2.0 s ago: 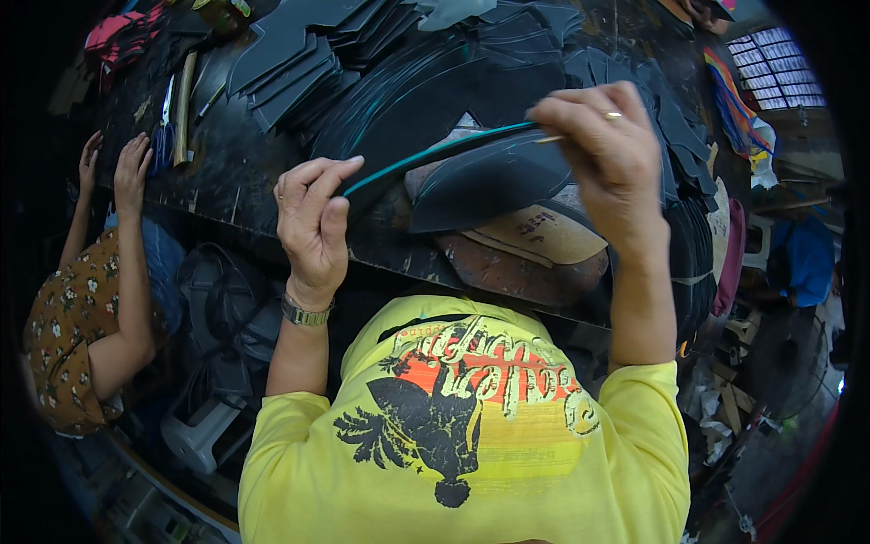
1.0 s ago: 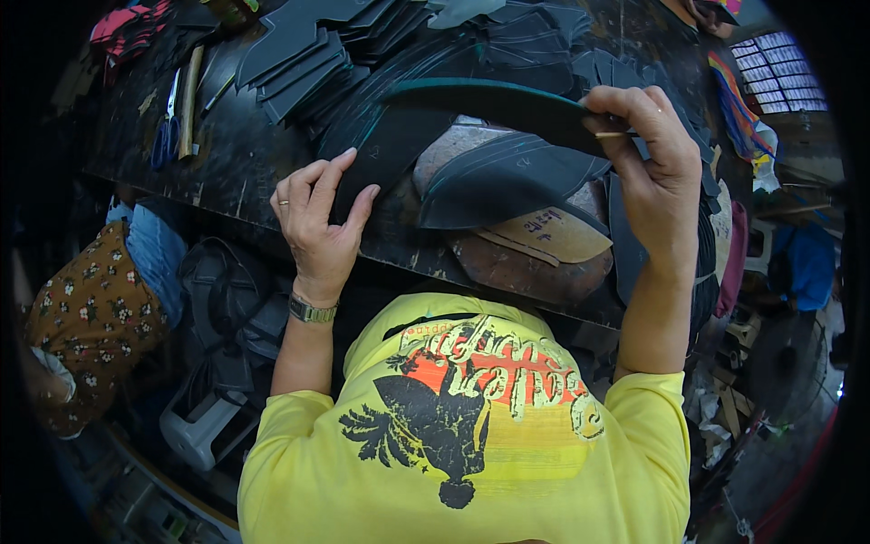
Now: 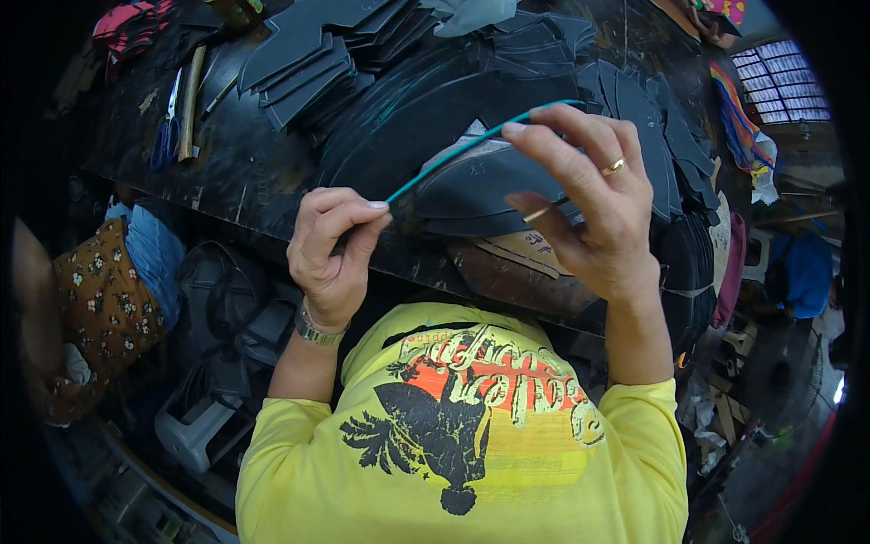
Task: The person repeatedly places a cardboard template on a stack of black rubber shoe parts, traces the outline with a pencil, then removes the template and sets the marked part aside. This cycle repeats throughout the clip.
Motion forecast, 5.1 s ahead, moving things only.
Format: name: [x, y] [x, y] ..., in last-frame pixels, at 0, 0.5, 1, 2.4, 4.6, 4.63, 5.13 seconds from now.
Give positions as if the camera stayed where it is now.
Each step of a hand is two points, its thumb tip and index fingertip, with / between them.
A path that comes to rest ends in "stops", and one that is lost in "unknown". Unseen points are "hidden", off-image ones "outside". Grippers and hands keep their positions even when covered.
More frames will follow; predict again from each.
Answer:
short wooden pencil: [538, 214] [517, 175] [504, 209] hidden [441, 173] [446, 175] [438, 164]
black shoe piece with teal backing: [462, 147] [486, 187] [488, 170] [472, 181] hidden hidden hidden
left hand: [389, 214]/[382, 204] [412, 206]/[415, 182] [333, 174]/[325, 158] [370, 199]/[351, 157] [381, 228]/[359, 196] [382, 230]/[357, 196] [373, 223]/[344, 179]
right hand: [528, 188]/[519, 153] [526, 179]/[517, 152] [518, 221]/[491, 176] [493, 134]/[461, 85] [455, 155]/[435, 136] [457, 155]/[435, 137] [446, 141]/[434, 137]

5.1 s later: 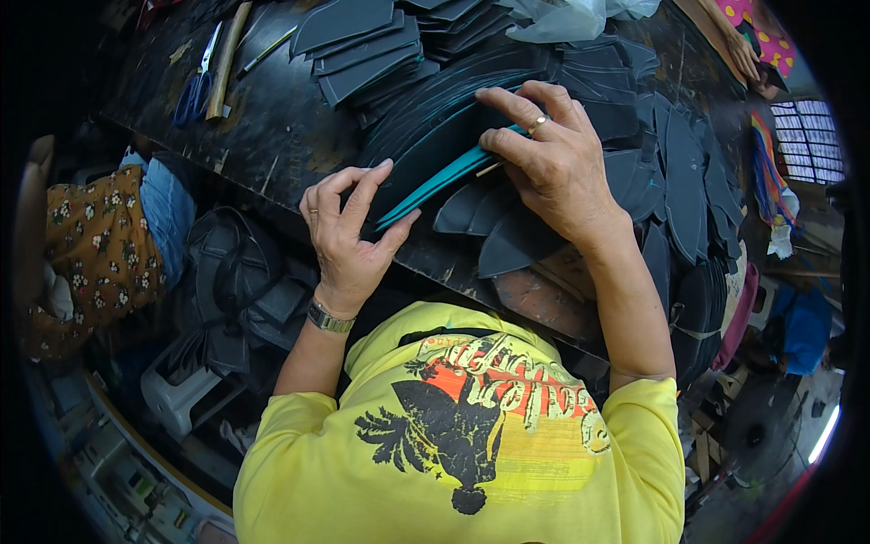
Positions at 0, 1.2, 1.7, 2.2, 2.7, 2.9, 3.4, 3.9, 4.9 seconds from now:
short wooden pencil: [489, 169] [507, 162] [534, 196] [558, 228] [550, 228] [550, 230] [510, 153] [482, 109] [526, 95]
bunch of black shoe pieces with teal backing: [453, 173] [452, 170] [539, 193] [551, 167] [516, 180] stops
black shoe piece with teal backing: hidden hidden [451, 129] [451, 129] [469, 133] [470, 142] [459, 147] [445, 169] [465, 161]
left hand: [408, 216]/[388, 166] [409, 210]/[408, 186] [397, 203]/[387, 162] [395, 197]/[385, 164] [397, 193]/[391, 169] [395, 193]/[388, 167] [380, 203]/[377, 185] [394, 208]/[390, 193] [400, 212]/[399, 196]
right hand: [501, 147]/[491, 141] [535, 145]/[508, 127] [646, 194]/[612, 145] [559, 229]/[550, 179] [547, 237]/[539, 184] [550, 236]/[546, 185] [520, 128]/[498, 93] [503, 107]/[482, 92] [532, 100]/[516, 79]

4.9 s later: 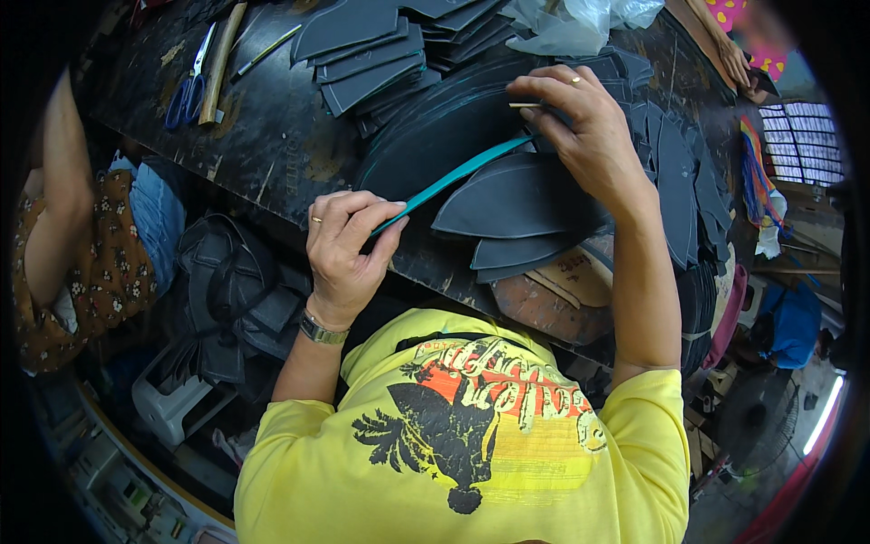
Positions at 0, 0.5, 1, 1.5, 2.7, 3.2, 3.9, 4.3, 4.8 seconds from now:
short wooden pencil: [525, 105] [521, 106] [513, 122] [587, 96] [585, 165] [573, 176] hidden hidden [482, 117]
black shoe piece with teal backing: [462, 170] [465, 168] [462, 168] [455, 171] [503, 197] [502, 198] [511, 204] stops
black shoe piece with teal backing: hidden [444, 137] [448, 136] [466, 95] hidden hidden hidden hidden hidden
black shoe piece with teal backing: hidden hidden hidden hidden [438, 144] [438, 144] [438, 144] [451, 149] [464, 188]
left hand: [398, 220]/[397, 205] [398, 218]/[397, 203] [396, 216]/[391, 203] [396, 215]/[388, 202] [399, 215]/[381, 175] [398, 212]/[381, 173] [396, 211]/[383, 176] [398, 212]/[390, 185] [408, 225]/[410, 208]
right hand: [530, 110]/[515, 89] [533, 112]/[518, 88] [527, 118]/[509, 99] [574, 96]/[575, 80] [578, 186]/[577, 158] [561, 204]/[559, 162] [671, 146]/[663, 126] [585, 126]/[579, 107] [499, 125]/[479, 103]

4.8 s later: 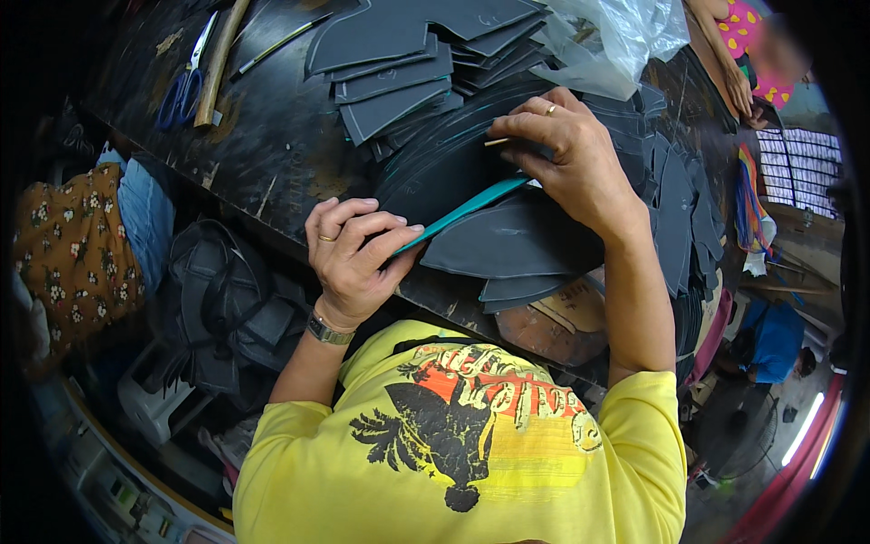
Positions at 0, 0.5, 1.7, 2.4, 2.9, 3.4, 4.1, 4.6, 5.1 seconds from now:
short wooden pencil: [498, 141] [508, 138] [548, 157] [599, 161] hidden hidden [510, 135] hidden hidden
black shoe piece with teal backing: [469, 208] [474, 211] [472, 206] [466, 199] [447, 178] [439, 161] [466, 195] [469, 206] [465, 206]
black shoe piece with teal backing: hidden hidden [464, 159] [479, 126] [681, 294] [646, 312] hidden hidden hidden
black shoe piece with teal backing: hidden hidden hidden hidden hidden hidden [450, 155] [467, 185] [464, 188]
left hand: [412, 244]/[417, 231] [412, 243]/[416, 233] [405, 245]/[412, 233] [402, 236]/[405, 225] [385, 220]/[388, 208] [374, 212]/[372, 198] [404, 230]/[406, 222] stops
right hand: [514, 152]/[496, 128] [522, 149]/[510, 126] [555, 174]/[548, 149] [569, 140]/[573, 115] [692, 322]/[703, 302] [665, 344]/[672, 325] [524, 144]/[507, 112] [498, 135]/[491, 119] [504, 137]/[492, 118]

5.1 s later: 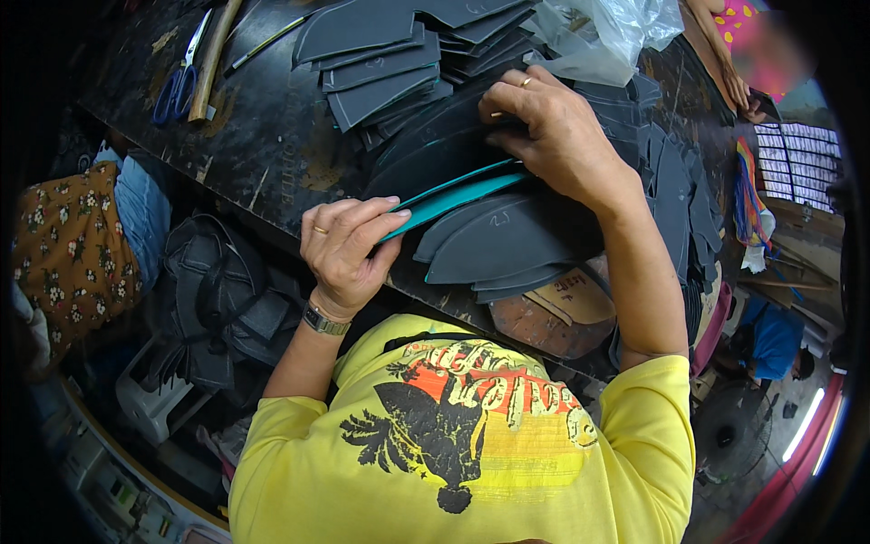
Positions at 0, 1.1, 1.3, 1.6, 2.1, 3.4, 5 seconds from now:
short wooden pencil: hidden hidden [527, 119] [480, 120] [503, 128] [568, 127] [558, 106]
black shoe piece with teal backing: [459, 197] [470, 180] [466, 193] [462, 204] [464, 206] [466, 189] [476, 188]
black shoe piece with teal backing: [457, 178] [479, 154] [457, 174] [457, 187] [459, 189] [466, 174] [470, 161]
right hand: [497, 127]/[485, 108] [646, 205]/[647, 186] [520, 118]/[500, 91] [495, 133]/[472, 98] [508, 149]/[494, 126] [555, 129]/[546, 100] [554, 117]/[541, 92]

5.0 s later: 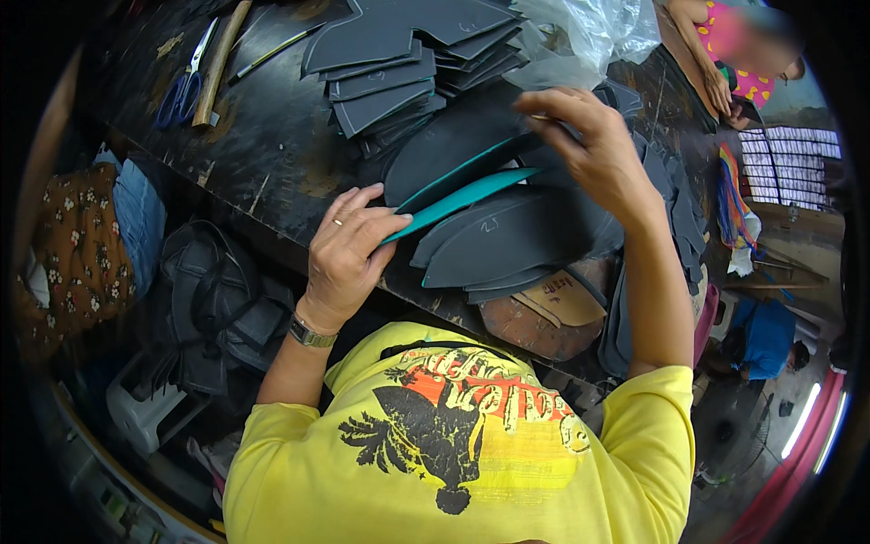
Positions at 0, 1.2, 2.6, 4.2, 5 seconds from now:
black shoe piece with teal backing: [465, 196] [470, 218] [478, 211] hidden hidden
black shoe piece with teal backing: [459, 170] [463, 198] [470, 192] hidden hidden
stack of black shoe pieces: hidden hidden hidden [537, 224] [562, 219]
left hand: [390, 238]/[405, 215] [405, 254]/[423, 229] [405, 246]/[424, 223] [460, 276]/[500, 190] [500, 256]/[548, 171]
right hand: [538, 128]/[525, 104] [512, 166]/[509, 146] [519, 147]/[507, 128] [611, 292]/[608, 269] [563, 274]/[575, 263]

